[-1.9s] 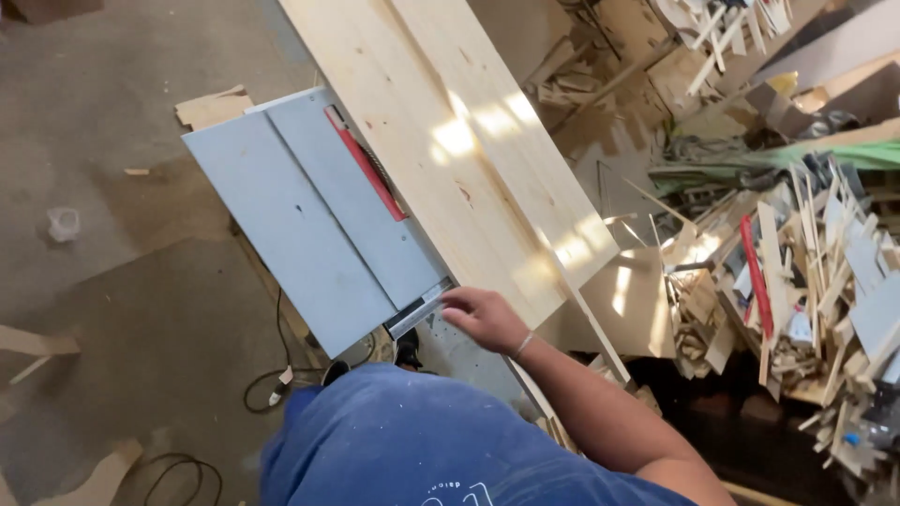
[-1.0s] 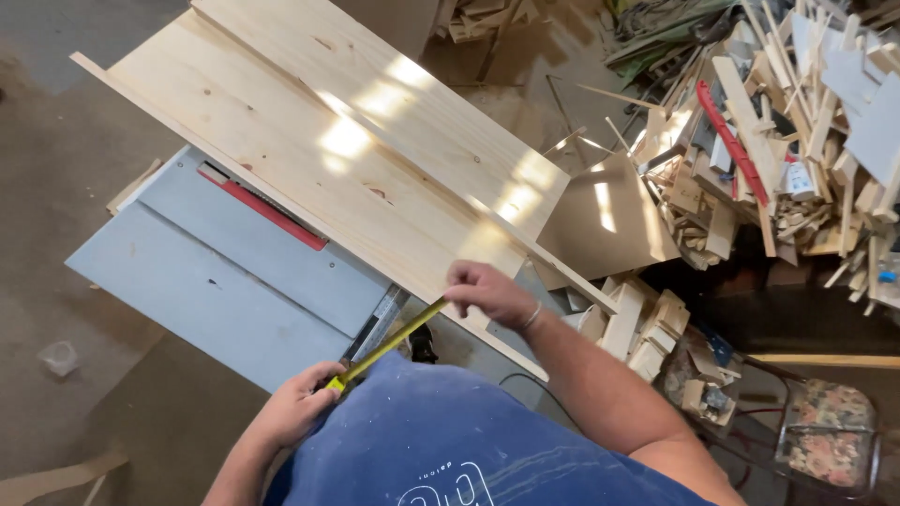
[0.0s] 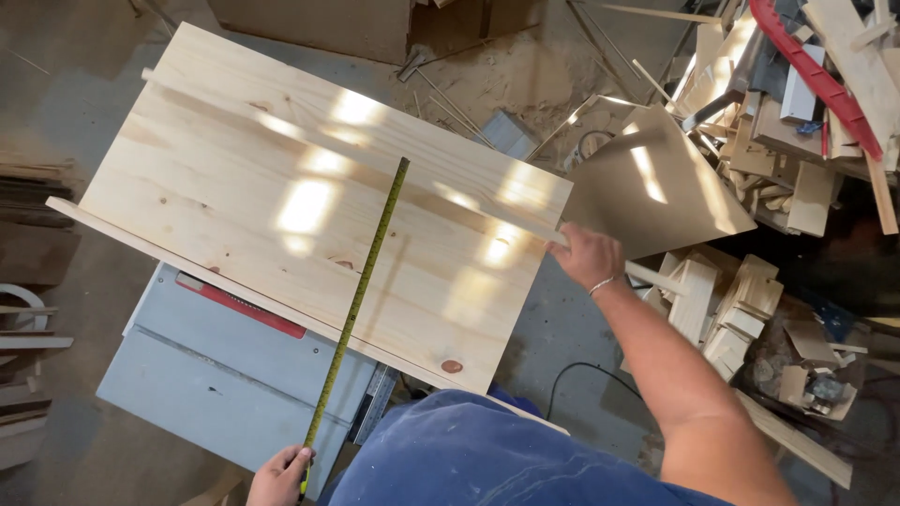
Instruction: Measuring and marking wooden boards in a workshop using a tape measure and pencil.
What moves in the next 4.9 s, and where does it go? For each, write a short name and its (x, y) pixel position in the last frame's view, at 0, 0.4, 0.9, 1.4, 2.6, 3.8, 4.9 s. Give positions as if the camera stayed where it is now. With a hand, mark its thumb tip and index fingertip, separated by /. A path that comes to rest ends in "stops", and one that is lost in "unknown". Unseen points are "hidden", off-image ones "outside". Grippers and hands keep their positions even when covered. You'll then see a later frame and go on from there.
yellow tape measure: (302, 478) (314, 468) (339, 431) (356, 396) (361, 395) (357, 408) (356, 410)
long thin pine strip: (408, 179) (475, 114) (432, 129) (436, 130) (486, 133) (441, 116) (438, 110)
left hand: (306, 445)/(316, 457) (319, 429)/(328, 442) (344, 399)/(353, 411) (362, 370)/(368, 381) (362, 378)/(370, 384) (366, 385)/(366, 389) (362, 390)/(364, 397)
right hand: (547, 246)/(564, 231) (575, 165)/(590, 190) (561, 169)/(564, 179) (558, 174)/(569, 174) (569, 170)/(594, 187) (566, 171)/(576, 175) (571, 178)/(578, 182)

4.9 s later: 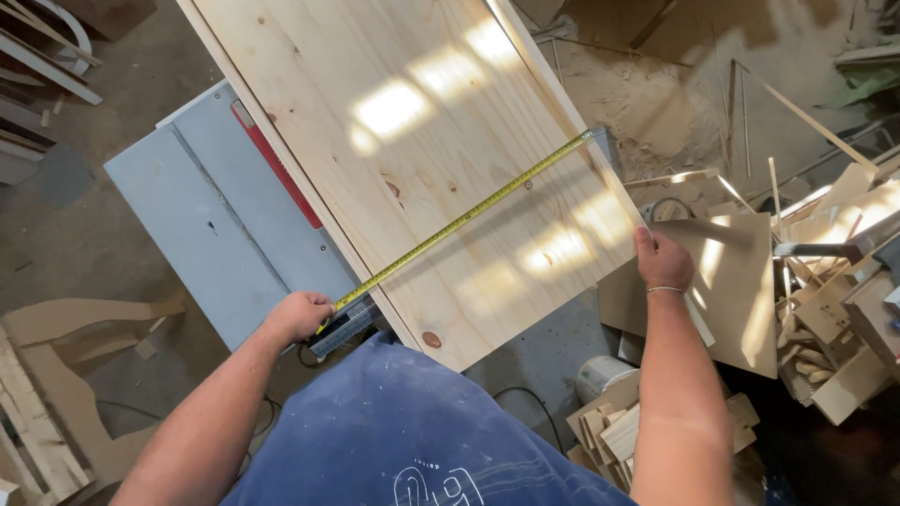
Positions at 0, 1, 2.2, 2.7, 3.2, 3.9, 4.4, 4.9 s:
yellow tape measure: (321, 323) (311, 325) (318, 332) (287, 338) (180, 429) outside hidden hidden
long thin pine strip: (555, 91) (552, 110) (556, 117) (574, 76) outside (157, 192) (190, 175) (243, 222)
long thin pine strip: (292, 166) (292, 166) (292, 166) (292, 166) (292, 166) (292, 166) (292, 166) (273, 176)
left hand: (336, 309)/(334, 316) (325, 307)/(329, 320) (335, 311)/(339, 319) (302, 313)/(307, 325) (191, 415)/(179, 417) outside unknown
right hand: (641, 233)/(643, 240) (636, 230)/(638, 251) (630, 233)/(635, 248) (640, 227)/(644, 253) (483, 265)/(499, 289) (312, 375)/(337, 380) (352, 397)/(373, 373) (446, 418)/(482, 400)

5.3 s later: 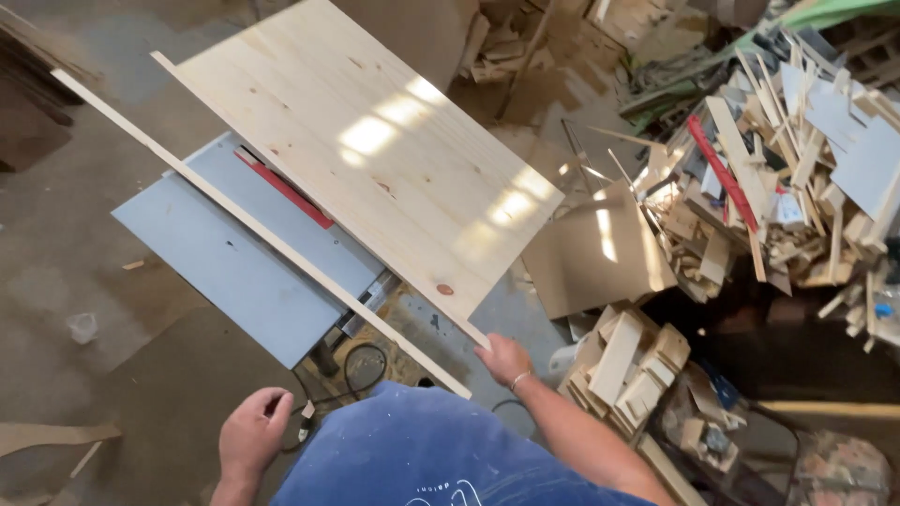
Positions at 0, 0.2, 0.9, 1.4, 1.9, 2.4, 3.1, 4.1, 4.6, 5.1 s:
long thin pine strip: (316, 197) (331, 206) (305, 202) (323, 224) (323, 221) (287, 192) (304, 182) (323, 199) stops
left hand: (286, 398)/(290, 400) (322, 389)/(326, 393) (390, 375)/(392, 379) (388, 387)/(380, 384) (400, 319)/(393, 318) (323, 214)/(308, 230) (330, 215)/(335, 230) (350, 231)/(339, 228) (371, 256)/(388, 236) (385, 247)/(388, 231)
right hand: (476, 349)/(488, 350) (485, 354)/(494, 356) (441, 342)/(451, 347) (468, 357)/(465, 362) (464, 343)/(461, 348) (472, 342)/(465, 344) (458, 339)/(452, 338) (454, 327)/(450, 336) (463, 329)/(457, 338) (454, 337)/(449, 347)

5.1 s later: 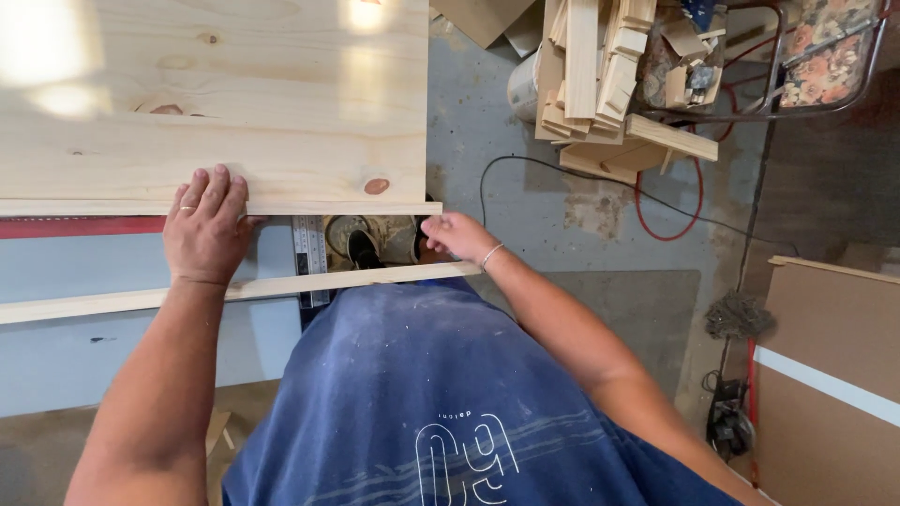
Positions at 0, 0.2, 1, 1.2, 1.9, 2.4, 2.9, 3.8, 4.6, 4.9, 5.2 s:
long thin pine strip: (134, 299) (126, 302) outside outside outside (426, 9) (426, 25) (429, 54) (427, 56) (422, 60) (415, 59)
long thin pine strip: (112, 208) (108, 207) (44, 243) (70, 218) (103, 200) (133, 192) (143, 191) (147, 193) (140, 199) stops
left hand: (259, 208)/(238, 180) (248, 207)/(234, 179) (248, 238)/(215, 219) (297, 226)/(271, 198) (323, 221)/(296, 160) (331, 215)/(302, 158) (334, 212)/(307, 158) (333, 210)/(319, 169) (317, 206)/(324, 186) stops
right hand: (422, 225)/(423, 230) (420, 294)/(430, 278) (447, 269)/(458, 263) (448, 197)/(455, 198) (436, 95)/(430, 115) (427, 113)/(416, 126) (425, 125)/(416, 137) (419, 128)/(416, 136) (410, 131)/(414, 138) stops

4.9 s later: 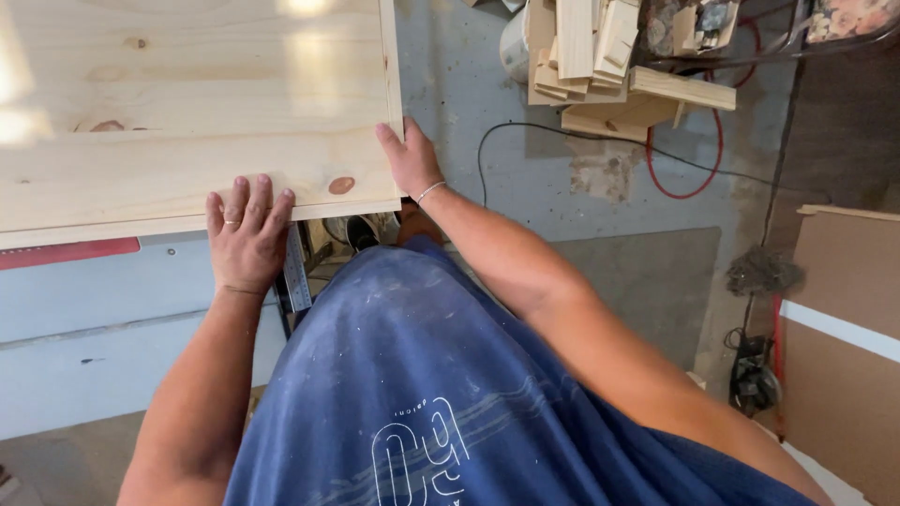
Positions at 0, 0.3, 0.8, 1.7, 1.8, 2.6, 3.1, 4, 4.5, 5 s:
long thin pine strip: (390, 35) (389, 35) (388, 33) (391, 40) (390, 39) (391, 41) (390, 43) (394, 24) outside outside
left hand: (289, 216)/(289, 191) (286, 216)/(286, 193) (278, 215)/(278, 193) (284, 217)/(272, 185) (288, 218)/(271, 184) (284, 211)/(279, 181) (285, 209)/(282, 182) (307, 225)/(288, 180) (306, 220)/(285, 177) (301, 220)/(280, 174)

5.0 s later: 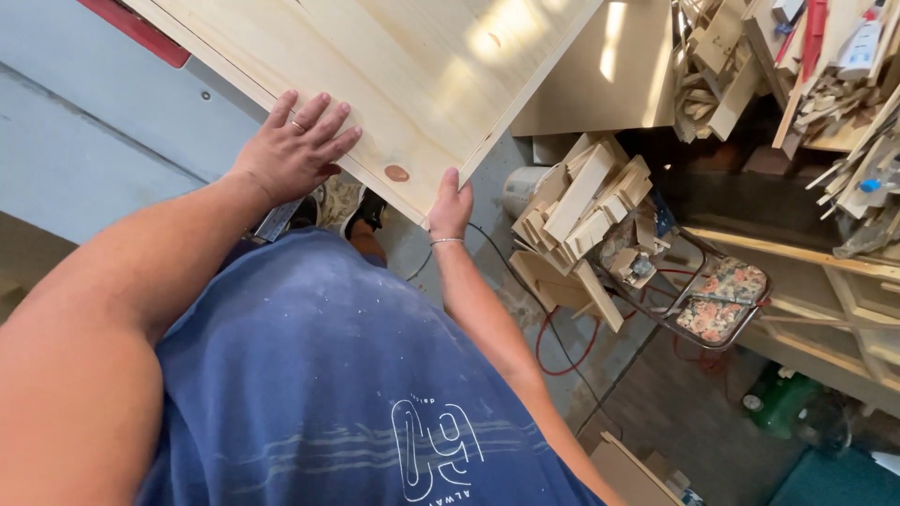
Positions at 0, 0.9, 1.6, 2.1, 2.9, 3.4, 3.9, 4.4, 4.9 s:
long thin pine strip: (570, 35) (558, 58) (544, 78) (590, 21) (544, 78) (536, 87) (533, 90) (527, 101) (527, 105)
long thin pine strip: (169, 25) (164, 19) (174, 25) outside (170, 27) (190, 29) (190, 30) (183, 36) (177, 36)
left hand: (337, 175)/(359, 131) (336, 174)/(361, 132) (353, 180)/(365, 133) (361, 175)/(371, 131) (354, 187)/(346, 104) stops

